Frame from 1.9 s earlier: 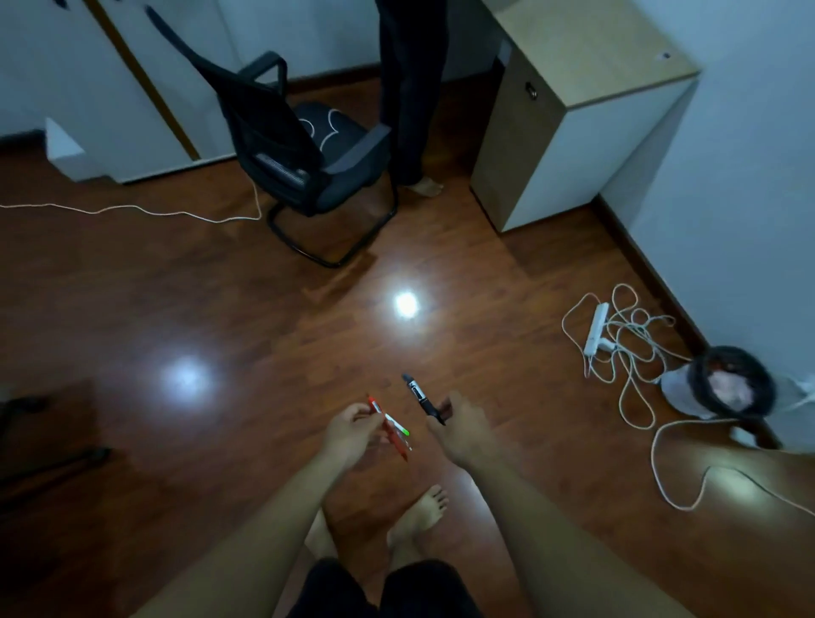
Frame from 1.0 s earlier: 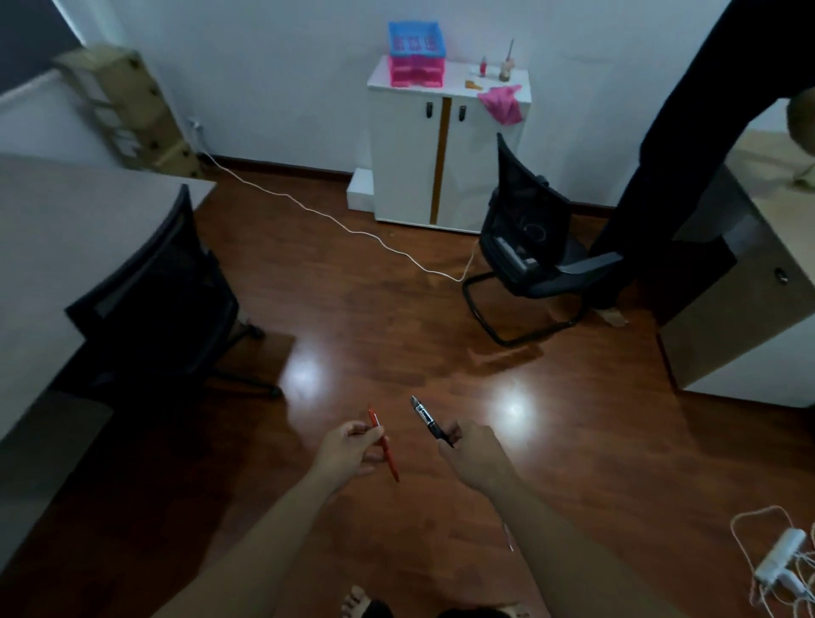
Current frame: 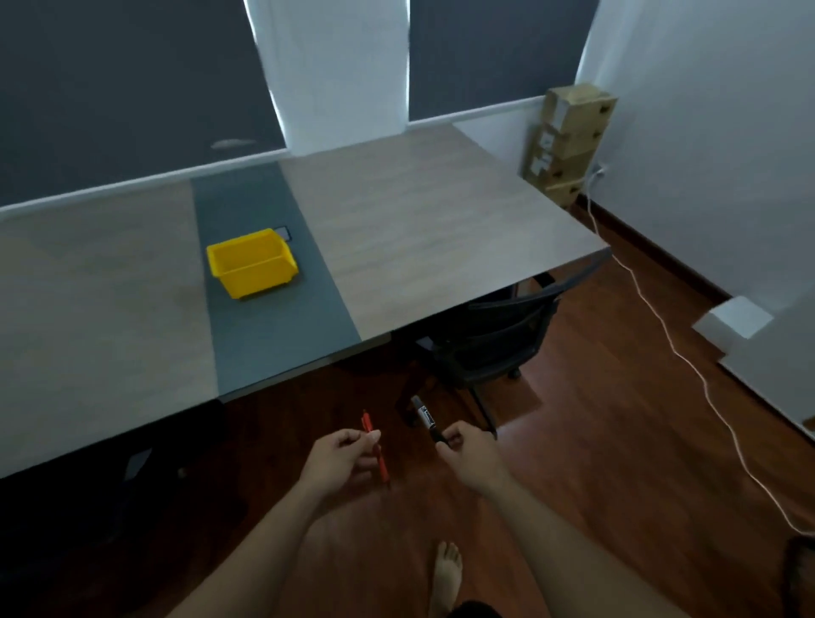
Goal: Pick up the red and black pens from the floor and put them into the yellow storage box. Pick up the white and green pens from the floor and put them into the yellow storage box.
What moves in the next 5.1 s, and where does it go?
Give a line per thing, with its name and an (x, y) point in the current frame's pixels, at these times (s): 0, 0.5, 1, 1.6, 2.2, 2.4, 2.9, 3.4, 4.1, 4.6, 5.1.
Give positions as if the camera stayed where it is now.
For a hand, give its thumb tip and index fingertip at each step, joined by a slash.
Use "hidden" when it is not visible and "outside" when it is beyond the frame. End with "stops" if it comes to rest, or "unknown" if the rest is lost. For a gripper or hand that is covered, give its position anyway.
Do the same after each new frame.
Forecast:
red pen: (376, 447) (316, 382) (256, 319) (214, 252) (252, 257) (256, 261) (262, 268) (262, 268) hidden hidden hidden
black marker pen: (428, 420) (363, 342) (296, 284) (262, 236) (256, 245) (255, 248) (249, 254) hidden hidden hidden hidden
left hand: (378, 434)/(378, 444) (312, 374)/(314, 372) (255, 313)/(254, 313) (208, 254)/(211, 251) (245, 252)/(250, 251) (247, 256)/(252, 255) (247, 246)/(248, 247) (262, 261)/(266, 258) (362, 336)/(370, 333) (458, 510)/(465, 505) outside
right hand: (438, 446)/(441, 444) (376, 365)/(381, 363) (312, 303)/(315, 301) (280, 249)/(280, 249) (266, 251)/(265, 252) (262, 253)/(261, 254) (265, 243)/(271, 244) (293, 261)/(301, 260) (403, 361)/(413, 360) (512, 600)/(524, 598) outside

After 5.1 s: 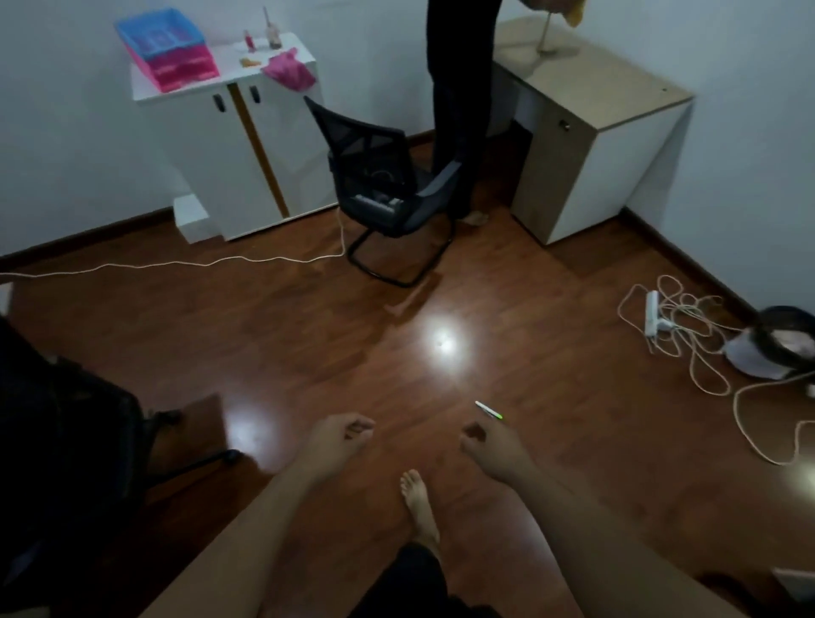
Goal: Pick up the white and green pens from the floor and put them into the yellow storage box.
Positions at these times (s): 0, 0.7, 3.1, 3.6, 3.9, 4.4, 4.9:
white pen with green cap: (489, 409) (489, 409) hidden (494, 362) (482, 327) (421, 344) (376, 430)
thin clear purple pen: (496, 421) (496, 421) hidden (506, 369) (492, 327) (428, 331) (376, 396)
left hand: (370, 433)/(375, 425) (497, 346)/(499, 347) unknown
right hand: (464, 444)/(466, 437) (567, 369)/(569, 368) unknown

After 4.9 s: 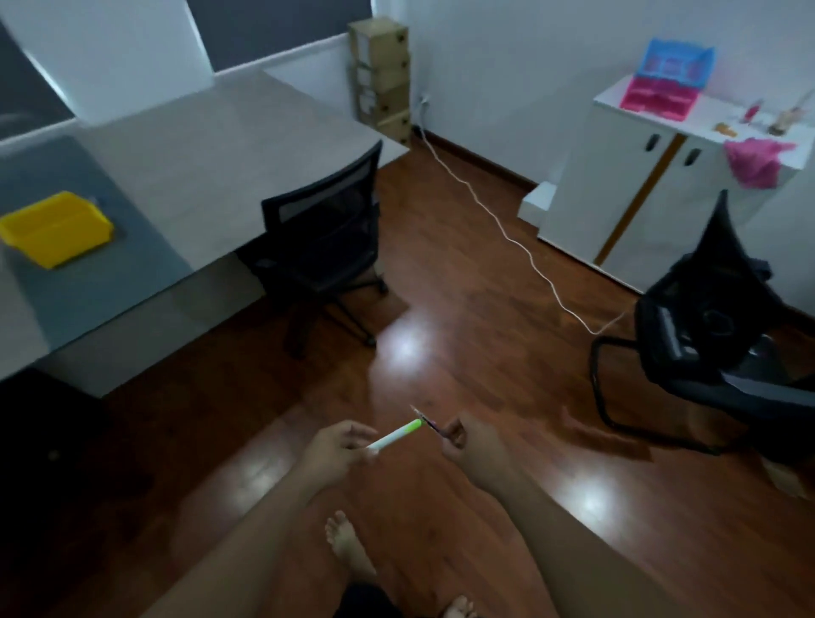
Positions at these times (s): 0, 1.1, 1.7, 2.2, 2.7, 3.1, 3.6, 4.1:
white pen with green cap: (395, 436) (115, 369) (60, 274) (22, 238) outside (2, 208) (32, 215) (25, 214)
thin clear purple pen: (432, 424) (156, 344) (105, 250) (68, 221) (40, 206) (37, 198) (41, 206) (33, 210)
left hand: (371, 463)/(370, 444) (108, 391)/(107, 383) (61, 294)/(55, 286) (18, 255)/(15, 250) outside outside (16, 218)/(21, 220) (14, 216)/(16, 217)
right hand: (443, 447)/(446, 439) (179, 354)/(175, 347) (127, 257)/(125, 251) (90, 228)/(86, 221) (55, 211)/(53, 207) (52, 199)/(49, 197) (47, 205)/(45, 205) (43, 202)/(46, 203)

